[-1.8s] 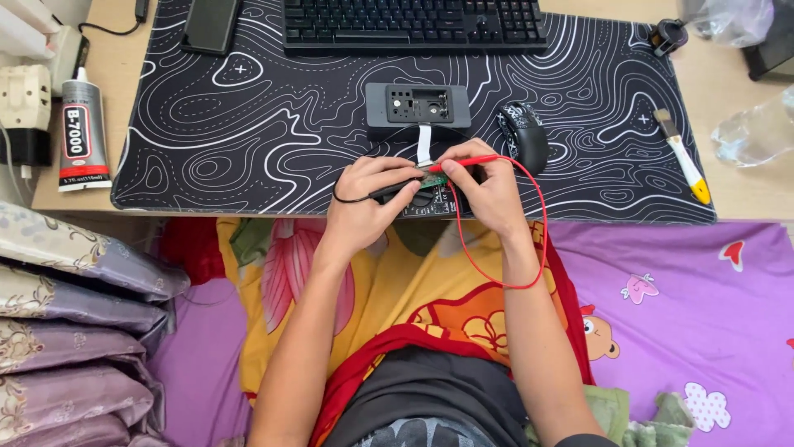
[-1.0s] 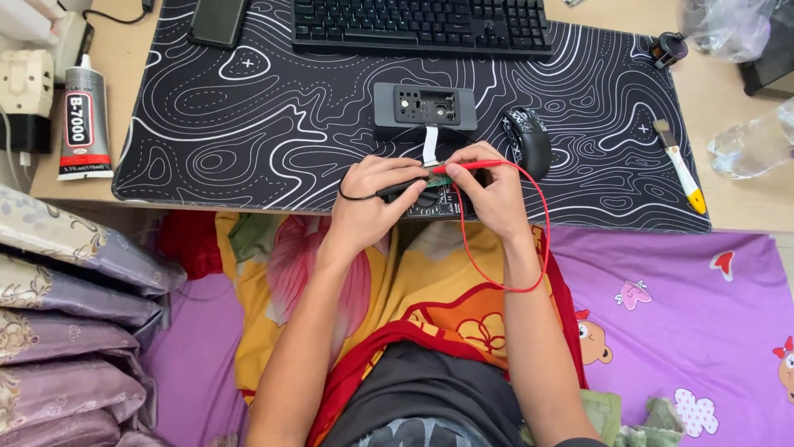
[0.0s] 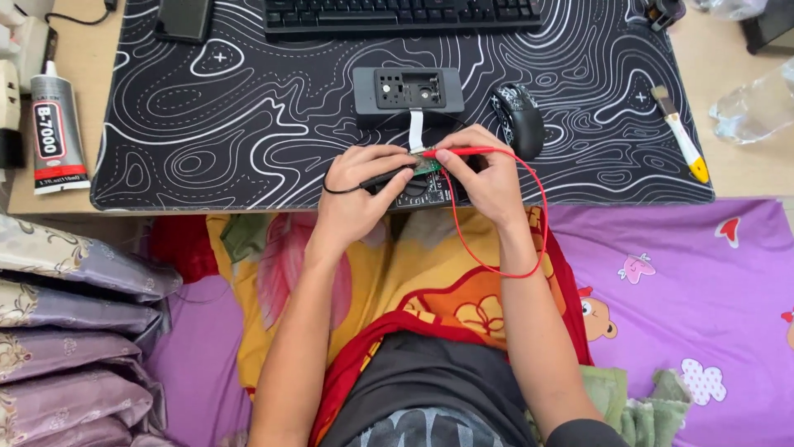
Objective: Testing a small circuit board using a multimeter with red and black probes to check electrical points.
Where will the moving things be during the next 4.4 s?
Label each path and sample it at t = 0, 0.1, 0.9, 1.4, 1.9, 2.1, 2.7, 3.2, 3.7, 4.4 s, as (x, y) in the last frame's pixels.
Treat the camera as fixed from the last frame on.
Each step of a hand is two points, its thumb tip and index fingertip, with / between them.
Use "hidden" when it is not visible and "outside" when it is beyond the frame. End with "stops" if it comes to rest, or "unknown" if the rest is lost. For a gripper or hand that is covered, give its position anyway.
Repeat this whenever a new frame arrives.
red multimeter probe: (455, 151) (454, 154) (540, 116) stops
right hand: (436, 152)/(436, 146) (433, 156)/(433, 148) (514, 125)/(523, 98) (516, 125)/(522, 102) (518, 126)/(524, 102) (518, 125)/(524, 102) (521, 126)/(525, 101) (521, 126)/(525, 103) (516, 127)/(523, 100) (512, 132)/(520, 101)

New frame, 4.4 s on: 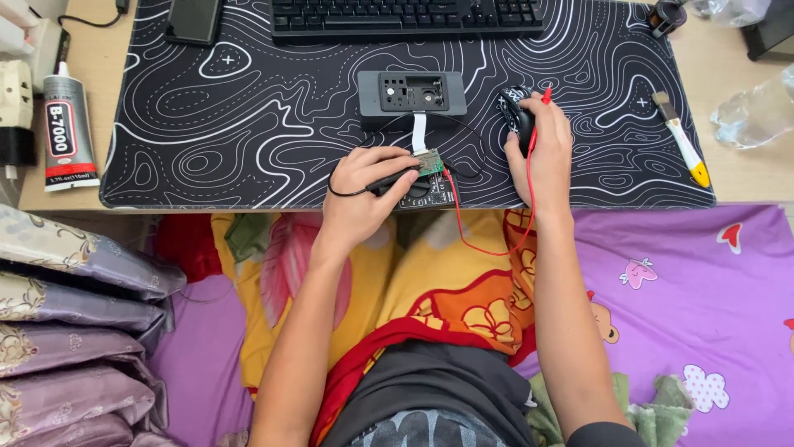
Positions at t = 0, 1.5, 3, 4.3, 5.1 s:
red multimeter probe: (538, 119) (455, 151) stops
right hand: (513, 134)/(521, 104) (437, 150)/(432, 147) stops

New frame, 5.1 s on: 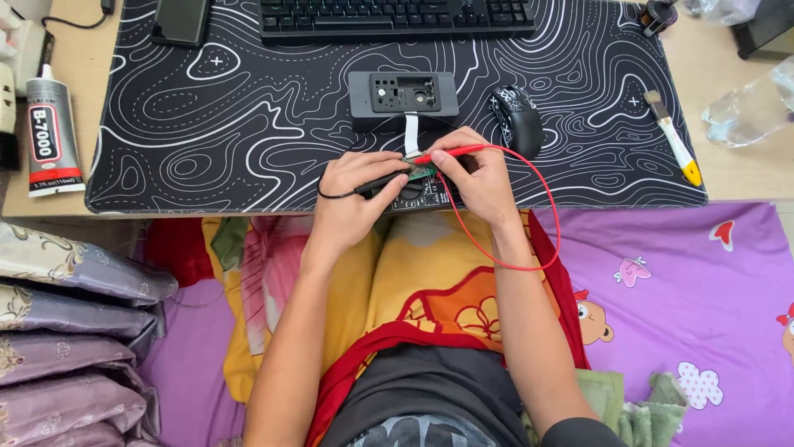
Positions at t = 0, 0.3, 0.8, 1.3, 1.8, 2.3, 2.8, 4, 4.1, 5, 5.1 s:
left hand: (403, 178)/(408, 166) (404, 178)/(409, 165) (404, 177)/(409, 166) (404, 177)/(409, 167) (403, 179)/(403, 148) (403, 183)/(402, 147) (401, 179)/(407, 159) (402, 178)/(409, 166) stops

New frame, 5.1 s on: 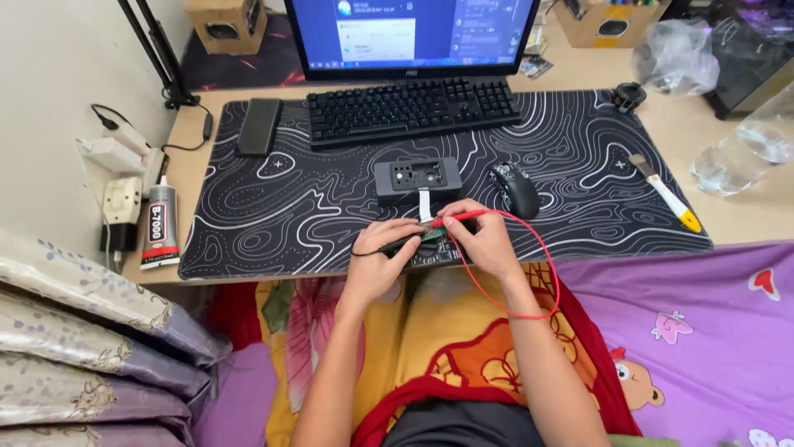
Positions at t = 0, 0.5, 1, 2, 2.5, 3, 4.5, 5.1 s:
red multimeter probe: (457, 217) (500, 196) (532, 178) (523, 179) (522, 181) (520, 178) (462, 217) (465, 215)
right hand: (444, 220)/(442, 219) (490, 191)/(479, 187) (506, 191)/(514, 167) (499, 195)/(505, 163) (500, 197)/(505, 168) (495, 191)/(504, 161) (452, 212)/(440, 216) (455, 207)/(443, 213)

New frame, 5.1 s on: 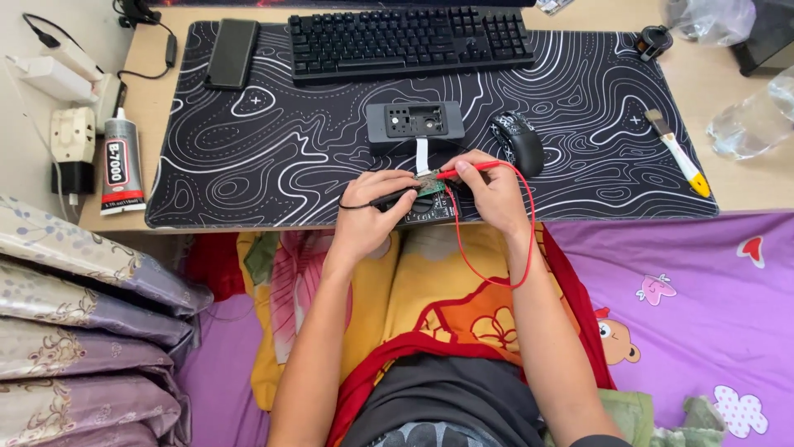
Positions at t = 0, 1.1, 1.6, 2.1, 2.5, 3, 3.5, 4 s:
red multimeter probe: (468, 169) (469, 168) (468, 169) (523, 121) (524, 124) (521, 126) stops
right hand: (458, 160)/(443, 166) (457, 159)/(444, 165) (459, 160)/(445, 164) (505, 129)/(504, 109) (504, 131)/(503, 113) (501, 136)/(500, 118) stops

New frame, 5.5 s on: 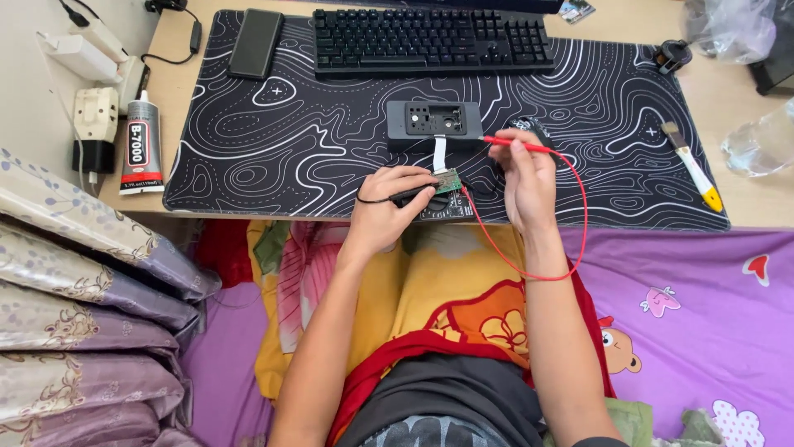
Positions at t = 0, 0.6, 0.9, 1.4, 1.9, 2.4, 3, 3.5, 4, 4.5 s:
red multimeter probe: (515, 144) (490, 163) (471, 174) stops
right hand: (515, 141)/(499, 132) (484, 161)/(474, 153) (461, 177)/(456, 171) stops

